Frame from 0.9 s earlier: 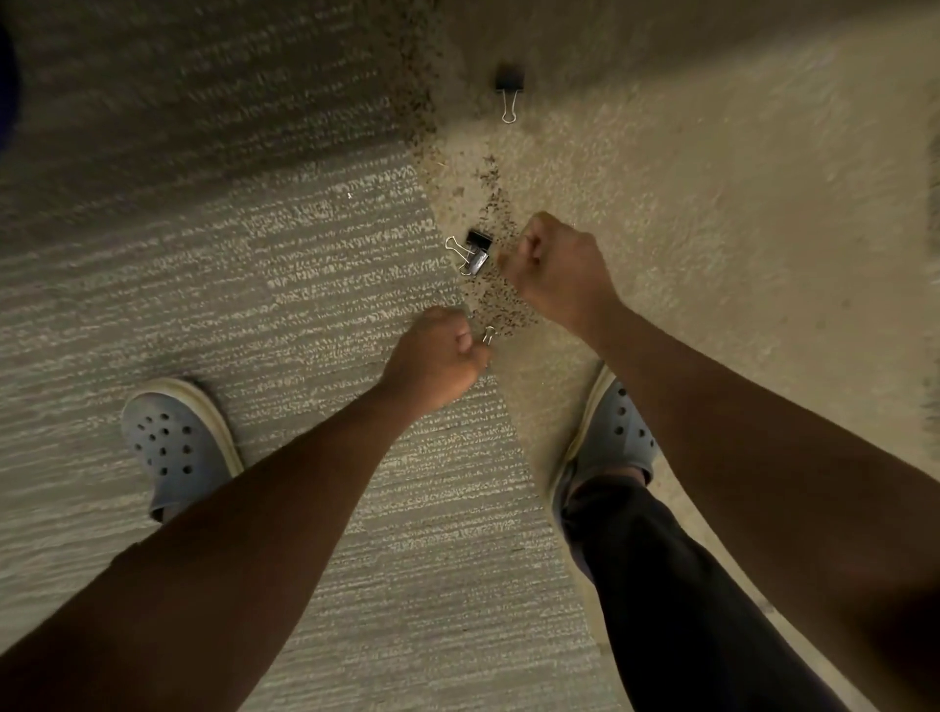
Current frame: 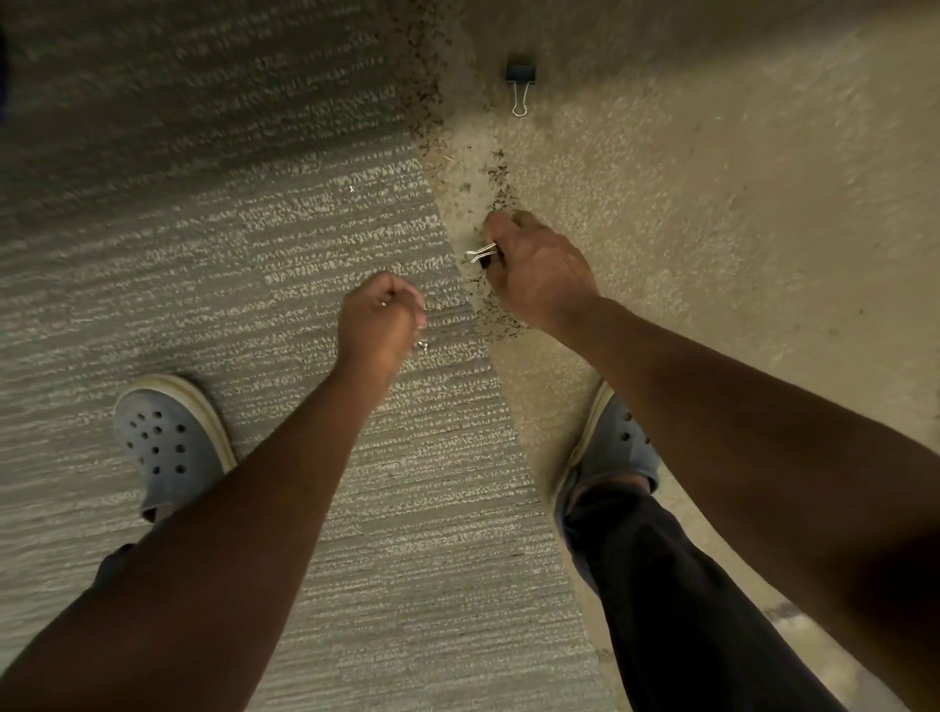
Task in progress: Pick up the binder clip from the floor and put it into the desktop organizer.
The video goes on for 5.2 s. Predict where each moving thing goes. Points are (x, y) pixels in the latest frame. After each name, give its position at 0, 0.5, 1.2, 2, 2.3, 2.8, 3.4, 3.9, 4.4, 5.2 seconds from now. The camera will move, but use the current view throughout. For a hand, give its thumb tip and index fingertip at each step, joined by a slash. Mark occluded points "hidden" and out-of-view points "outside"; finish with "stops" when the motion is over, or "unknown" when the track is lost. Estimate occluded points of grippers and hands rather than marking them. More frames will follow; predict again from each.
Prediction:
black binder clips: (486, 257) (490, 262) (460, 309) hidden hidden hidden hidden hidden hidden hidden
black binder clip: (520, 78) (520, 78) (347, 142) hidden hidden hidden hidden hidden hidden hidden
black binder clip: (420, 342) (489, 105) (338, 222) hidden hidden hidden hidden hidden hidden hidden
left hand: (405, 306)/(420, 306) (535, 89)/(485, 91) (367, 79)/(356, 142) unknown
right hand: (501, 255)/(493, 233) (468, 263)/(507, 250) (445, 264)/(453, 297) unknown

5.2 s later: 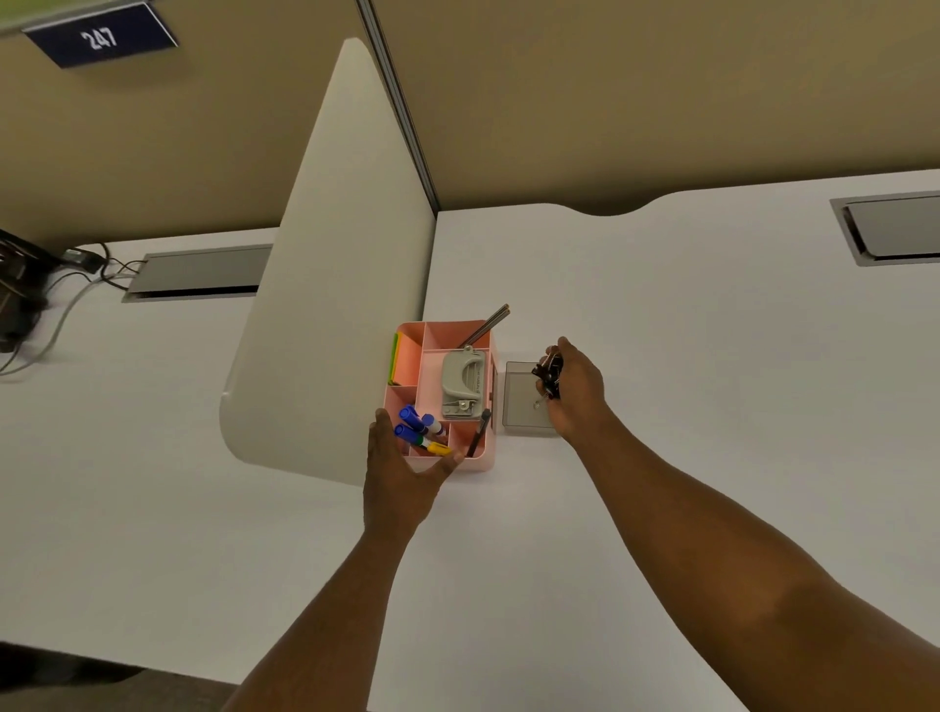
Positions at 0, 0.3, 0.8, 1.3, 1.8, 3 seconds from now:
black binder clips: (549, 374) (525, 395) (537, 405) (521, 394) (514, 389) (511, 393)
clear plastic organizer drawer: (532, 398) (532, 398) (543, 401) (528, 387) (520, 383) (520, 385)
right hand: (557, 344)/(545, 353) (540, 368)/(525, 369) (576, 404)/(582, 408) (559, 389)/(571, 396) (552, 379)/(562, 386) (530, 377)/(552, 387)

